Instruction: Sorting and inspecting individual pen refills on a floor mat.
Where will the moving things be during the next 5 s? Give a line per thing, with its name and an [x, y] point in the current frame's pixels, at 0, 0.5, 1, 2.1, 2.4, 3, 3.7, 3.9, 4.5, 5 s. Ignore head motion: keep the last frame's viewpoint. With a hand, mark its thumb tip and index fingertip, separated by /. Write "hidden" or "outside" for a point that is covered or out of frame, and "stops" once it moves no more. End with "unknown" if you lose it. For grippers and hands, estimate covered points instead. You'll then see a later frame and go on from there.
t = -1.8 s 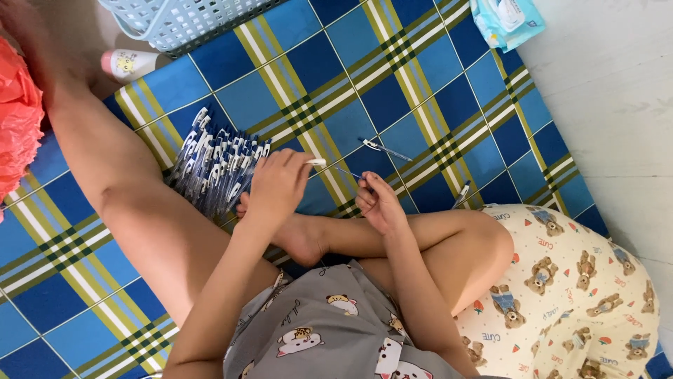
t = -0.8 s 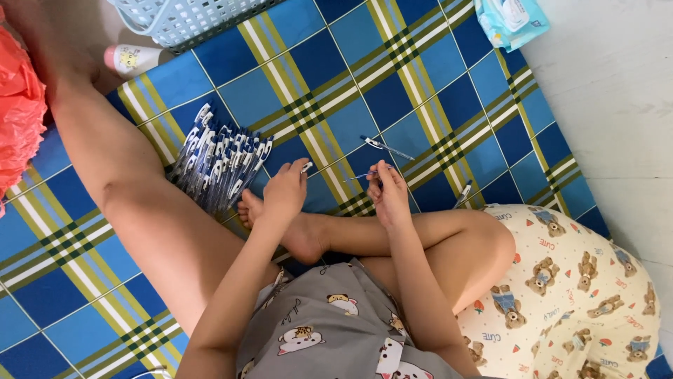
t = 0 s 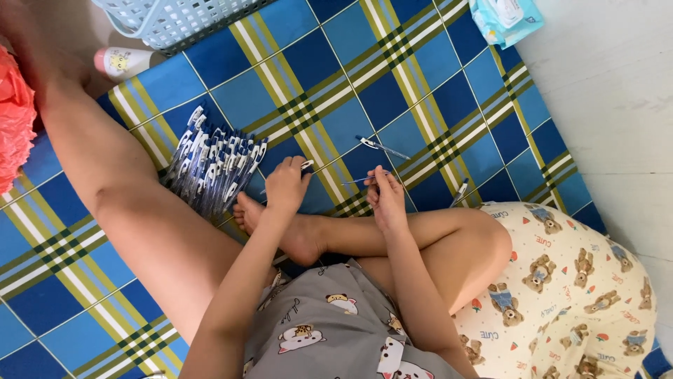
blue pen with white clip: [304, 166] [317, 180] [325, 183] [330, 186] [332, 187] [333, 190] [329, 193] [328, 193] [193, 155] hidden
blue pen with white clip: [382, 147] [382, 147] [382, 147] [382, 147] [382, 147] [382, 147] [382, 147] [382, 147] [367, 148] [311, 181]
left hand: [309, 175]/[302, 164] [327, 186]/[325, 184] [333, 188]/[334, 184] [334, 193]/[335, 179] [337, 194]/[338, 180] [339, 197]/[342, 183] [336, 200]/[338, 188] [329, 199]/[334, 190] [209, 153]/[195, 141] [312, 178]/[314, 178]
right hand: [380, 166]/[368, 174] [375, 160]/[363, 171] [378, 157]/[365, 169] [386, 147]/[374, 154] [377, 149]/[369, 155] [371, 162]/[352, 157] [338, 182]/[350, 203] [337, 175]/[348, 212] [368, 159]/[374, 156] [323, 192]/[325, 185]

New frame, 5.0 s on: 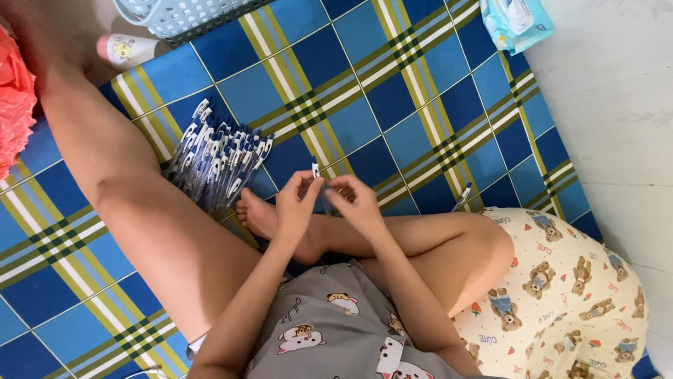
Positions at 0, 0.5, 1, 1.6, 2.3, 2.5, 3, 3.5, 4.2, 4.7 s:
blue pen with white clip: [319, 181] [339, 189] [334, 193] [327, 187] [314, 179] [306, 184] [325, 188] [328, 191] [336, 196] [335, 204]
left hand: [319, 177]/[320, 178] [334, 197]/[338, 183] [336, 198]/[335, 182] [328, 180]/[331, 184] [305, 184]/[315, 171] [301, 179]/[314, 173] [320, 192]/[323, 183] [324, 194]/[325, 182] [336, 200]/[336, 187] [338, 208]/[339, 199]
right hand: [329, 191]/[331, 184] [359, 167]/[349, 171] [397, 150]/[385, 152] [353, 178]/[338, 183] [374, 175]/[365, 177] [374, 174]/[365, 179] [388, 155]/[376, 163] [357, 169]/[351, 168] [364, 174]/[347, 173] [345, 187]/[355, 225]

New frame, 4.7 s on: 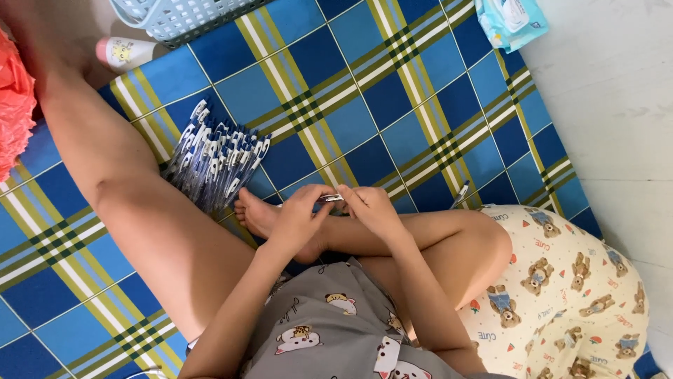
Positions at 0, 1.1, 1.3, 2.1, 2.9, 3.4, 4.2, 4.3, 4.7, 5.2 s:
blue pen with white clip: [462, 195] [386, 170] [346, 184] [331, 185] [317, 159] [318, 176] [326, 183] [326, 183] [328, 185] [336, 194]
left hand: [334, 203]/[335, 194] [275, 164]/[270, 153] [342, 194]/[337, 173] [326, 188]/[331, 183] [306, 158]/[314, 158] [311, 180]/[320, 169] [322, 189]/[330, 178] [323, 189]/[331, 178] [325, 192]/[333, 181] [334, 199]/[344, 188]
right hand: [341, 182]/[352, 220] [408, 151]/[407, 145] [355, 176]/[358, 164] [367, 166]/[359, 165] [362, 174]/[360, 168] [365, 172]/[362, 166] [365, 158]/[378, 139] [351, 166]/[361, 144] [363, 163]/[347, 162] [358, 167]/[344, 170]

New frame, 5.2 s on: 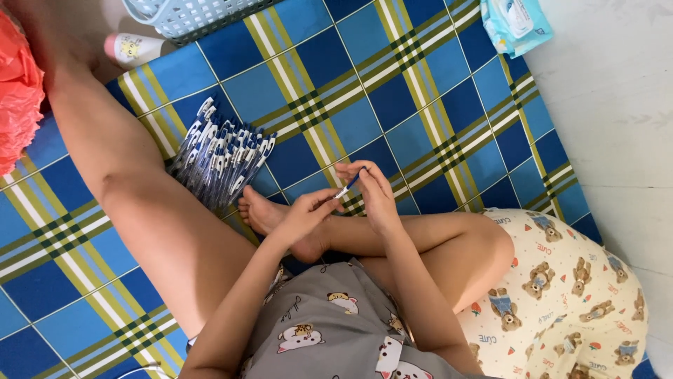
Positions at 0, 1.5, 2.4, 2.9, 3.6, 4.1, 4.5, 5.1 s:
blue pen with white clip: [341, 194] [337, 213] [212, 156] hidden hidden hidden hidden hidden
blue pen with white clip: hidden hidden hidden [260, 173] [297, 181] [321, 188] stops
left hand: [337, 200]/[347, 189] [333, 217]/[342, 205] [239, 155]/[209, 139] [265, 160]/[257, 165] [300, 181]/[299, 174] [326, 192]/[327, 184] [319, 194]/[321, 184] [319, 194]/[321, 186]
right hand: [362, 168]/[348, 171] [345, 196]/[356, 231] [335, 200]/[339, 213] [331, 202]/[339, 212] [325, 222]/[336, 223] [334, 172]/[331, 174] [371, 150]/[364, 149] [359, 157]/[362, 157]

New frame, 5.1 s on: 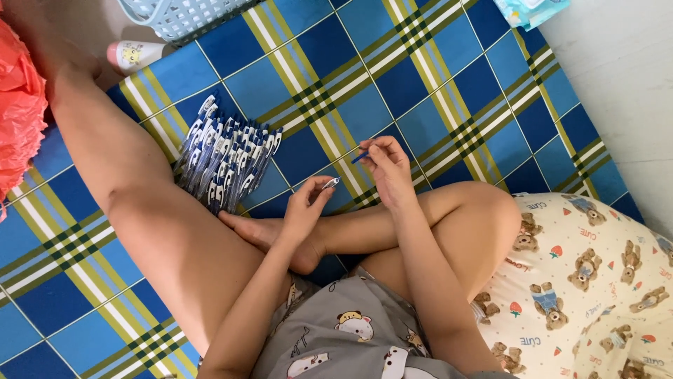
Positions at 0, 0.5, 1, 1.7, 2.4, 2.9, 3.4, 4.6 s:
blue pen with white clip: [329, 184] [329, 175] [312, 165] [302, 176] [315, 181] [316, 182] [323, 185] hidden
left hand: [330, 189]/[333, 180] [324, 170]/[327, 170] [309, 165]/[309, 159] [297, 177]/[307, 173] [313, 190]/[316, 176] [316, 189]/[320, 175] [322, 193]/[326, 180] [254, 182]/[248, 175]
right hand: [371, 145]/[374, 145] [343, 161]/[332, 166] [348, 165]/[344, 162] [362, 155]/[354, 147] [363, 153]/[357, 145] [349, 161]/[332, 155] [346, 157]/[339, 158] [370, 147]/[389, 124]

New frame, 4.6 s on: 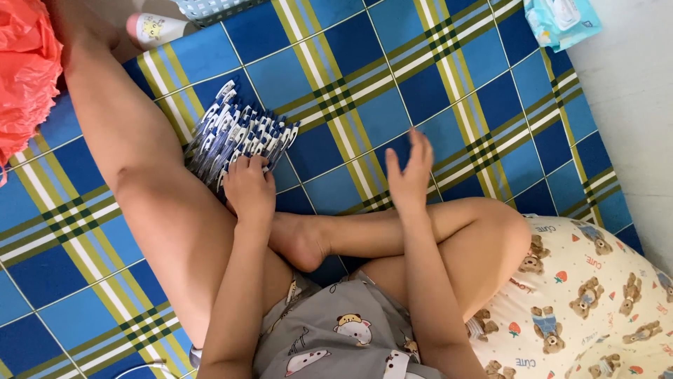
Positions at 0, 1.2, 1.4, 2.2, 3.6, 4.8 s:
blue pen with white clip: [256, 165] [327, 183] [323, 184] [319, 174] [324, 188] [338, 187]
left hand: [266, 170]/[262, 162] [331, 182]/[336, 178] [328, 185]/[333, 174] [325, 177]/[326, 180] [326, 197]/[329, 178] [341, 197]/[341, 171]
right hand: [390, 148]/[412, 128] [382, 148]/[373, 152] [365, 159]/[356, 160] [335, 168]/[328, 173] [369, 158]/[375, 141] [347, 163]/[332, 161]

